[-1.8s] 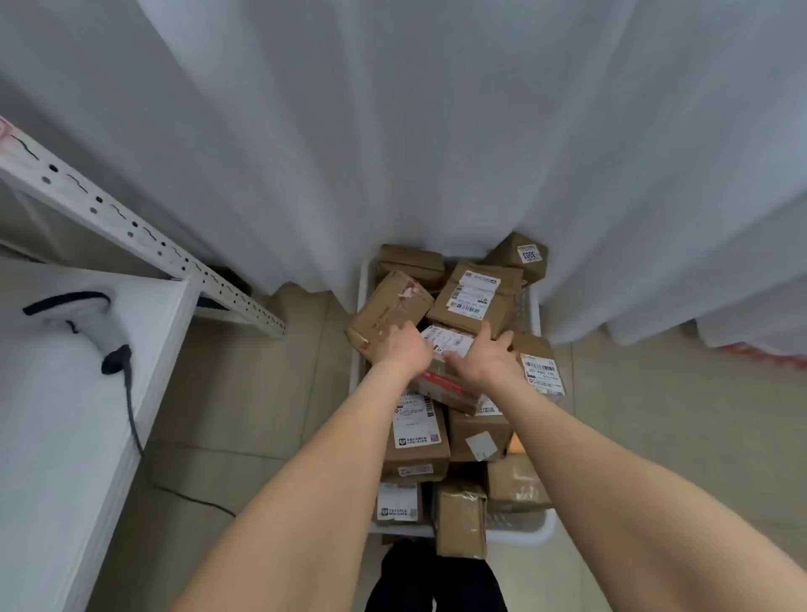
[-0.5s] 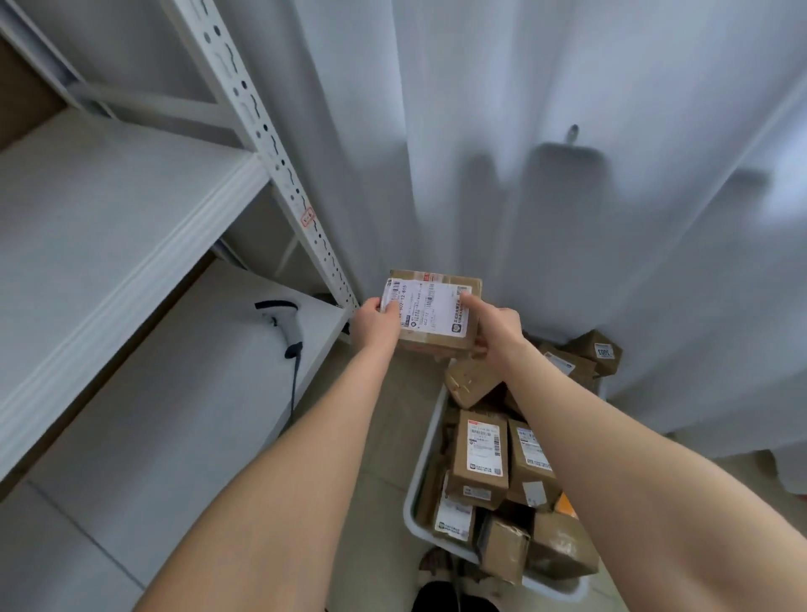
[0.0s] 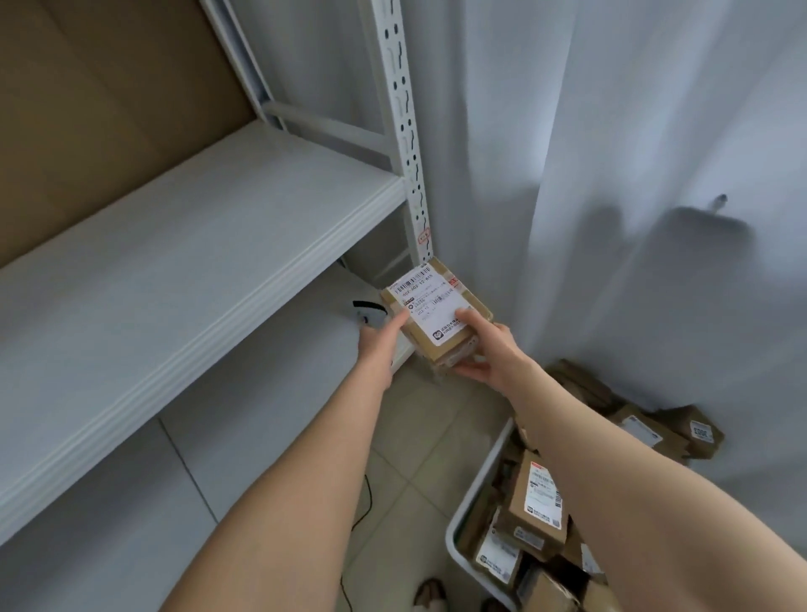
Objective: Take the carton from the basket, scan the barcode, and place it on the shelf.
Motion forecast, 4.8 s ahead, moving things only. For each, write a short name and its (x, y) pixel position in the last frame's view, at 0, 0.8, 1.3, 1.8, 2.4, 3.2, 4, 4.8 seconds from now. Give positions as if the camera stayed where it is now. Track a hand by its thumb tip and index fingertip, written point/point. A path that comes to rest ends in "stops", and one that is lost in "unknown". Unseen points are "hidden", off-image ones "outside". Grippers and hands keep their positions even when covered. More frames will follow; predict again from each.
small carton with red tape: (436, 310) (330, 348) (330, 341) (324, 342) (345, 352) (267, 435) (123, 510) (78, 500)
corded barcode scanner: (371, 314) (371, 314) (372, 322) (373, 329) (395, 340) (376, 464) (174, 549) (89, 538)
left hand: (409, 311)/(377, 324) (329, 347)/(319, 349) (323, 342)/(324, 341) (315, 339)/(314, 343) (335, 350)/(322, 351) (256, 437)/(243, 409) (120, 508)/(116, 464) (70, 500)/(80, 459)
right hand: (452, 314)/(465, 324) (370, 343)/(395, 338) (367, 337)/(387, 326) (368, 348)/(373, 343) (387, 354)/(390, 354) (343, 482)/(351, 469) (126, 590)/(141, 592) (36, 592)/(51, 595)

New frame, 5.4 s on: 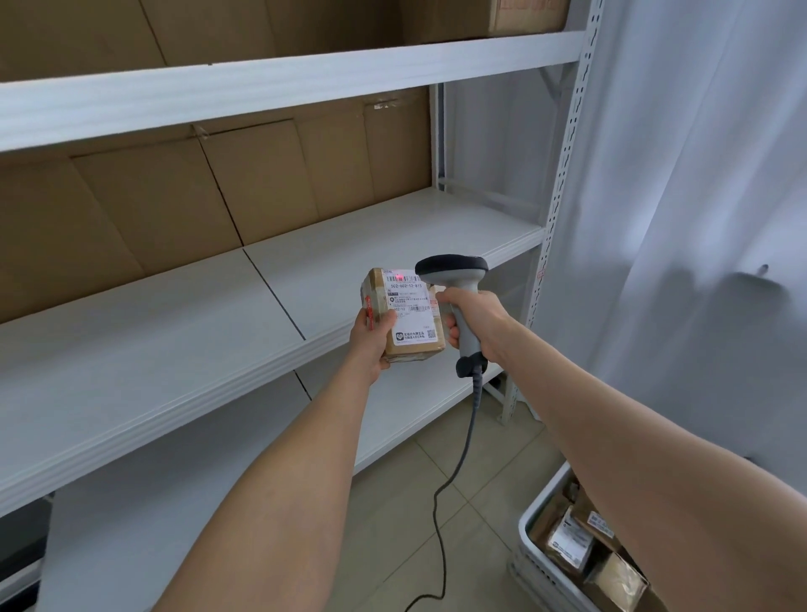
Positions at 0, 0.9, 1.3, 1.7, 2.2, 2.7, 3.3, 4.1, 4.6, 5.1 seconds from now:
small carton with red tape: (403, 313) (95, 391) outside outside outside outside hidden hidden hidden hidden
corded barcode scanner: (460, 298) (212, 340) outside outside outside (154, 323) (533, 386) (752, 497) (684, 505) (647, 508)
left hand: (395, 315)/(386, 307) (77, 371)/(98, 389) outside outside outside (88, 323)/(92, 311) (470, 352)/(467, 336) (669, 448)/(659, 431) (630, 472)/(613, 459) (611, 494)/(599, 490)
right hand: (437, 300)/(442, 311) (173, 356)/(203, 347) outside outside outside (126, 332)/(140, 330) (508, 374)/(515, 382) (737, 469)/(738, 480) (666, 492)/(679, 502) (629, 498)/(642, 510)

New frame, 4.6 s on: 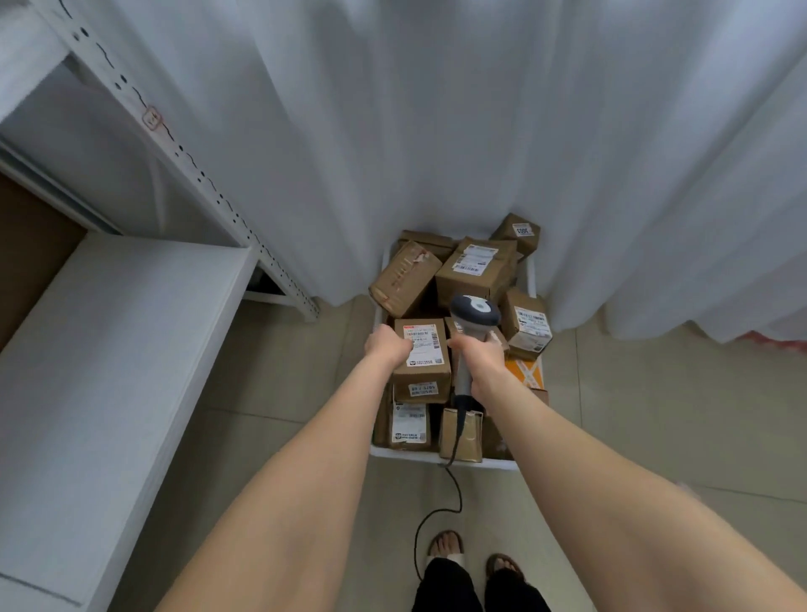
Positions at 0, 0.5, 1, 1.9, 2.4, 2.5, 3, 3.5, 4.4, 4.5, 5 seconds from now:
corded barcode scanner: (470, 338) (449, 348) (455, 353) (392, 186) (229, 46) outside hidden hidden hidden hidden hidden
carton with red-cornered label: (421, 360) (419, 358) (418, 369) (282, 195) outside outside outside outside outside hidden hidden
left hand: (408, 338)/(389, 331) (414, 356)/(404, 357) (402, 350)/(393, 355) (223, 175)/(208, 193) outside outside outside outside outside unknown
right hand: (448, 339)/(466, 334) (428, 354)/(447, 349) (434, 359)/(451, 355) (338, 210)/(374, 183) (144, 127)/(159, 56) (80, 115)/(85, 30) unknown

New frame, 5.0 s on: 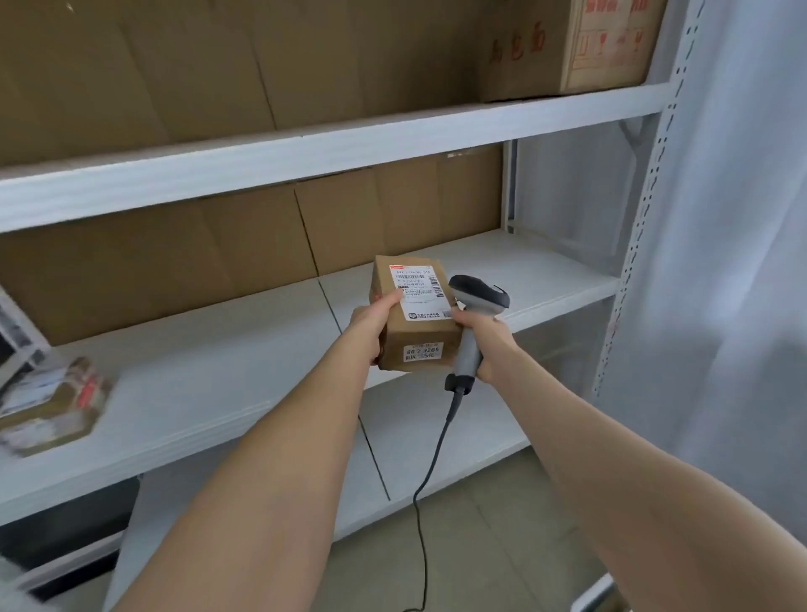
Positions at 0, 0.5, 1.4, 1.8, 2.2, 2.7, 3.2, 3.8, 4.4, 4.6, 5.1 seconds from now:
corded barcode scanner: (473, 318) (361, 345) (179, 361) (194, 353) (318, 331) (565, 387) outside outside outside outside outside
carton with red-cornered label: (414, 312) (306, 342) (157, 369) (160, 373) (145, 373) stops
left hand: (406, 290)/(396, 309) (294, 333)/(286, 341) (126, 362)/(125, 364) (143, 343)/(124, 335) (276, 311)/(262, 301) (511, 348)/(499, 333) (734, 470)/(712, 436) outside outside outside (774, 589)/(744, 588)
right hand: (444, 314)/(455, 320) (333, 346)/(348, 347) (154, 366)/(164, 362) (172, 355)/(185, 354) (295, 329)/(308, 331) (541, 376)/(550, 379) outside outside outside outside outside

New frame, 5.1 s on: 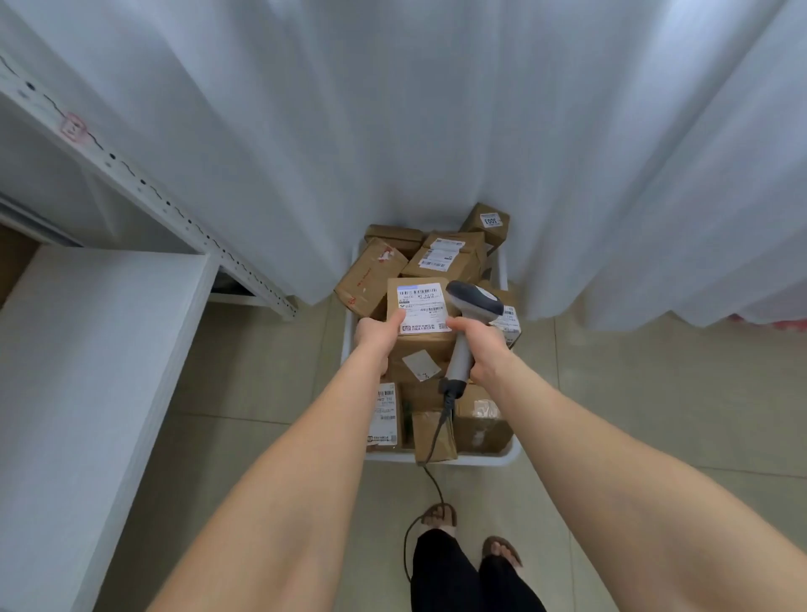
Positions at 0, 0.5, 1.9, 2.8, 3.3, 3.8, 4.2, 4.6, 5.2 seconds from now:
corded barcode scanner: (468, 324) (484, 216) hidden hidden hidden hidden hidden hidden hidden
carton with blue-cornered label and tilted sticker: (420, 328) (387, 197) outside outside outside outside hidden hidden hidden
left hand: (401, 308)/(389, 325) (360, 189)/(330, 199) outside outside unknown
right hand: (442, 323)/(456, 326) (426, 225)/(456, 220) unknown

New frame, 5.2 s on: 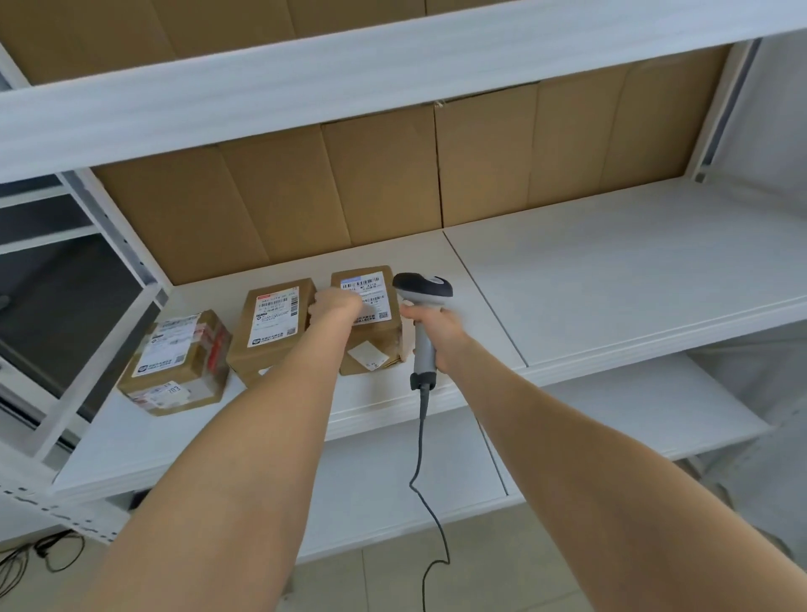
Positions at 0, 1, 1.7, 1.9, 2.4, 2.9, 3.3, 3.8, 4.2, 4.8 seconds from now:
corded barcode scanner: (424, 315) outside hidden hidden outside outside outside outside outside hidden
left hand: (350, 301)/(337, 303) outside outside outside outside outside outside outside outside outside
right hand: (398, 311)/(411, 314) outside unknown

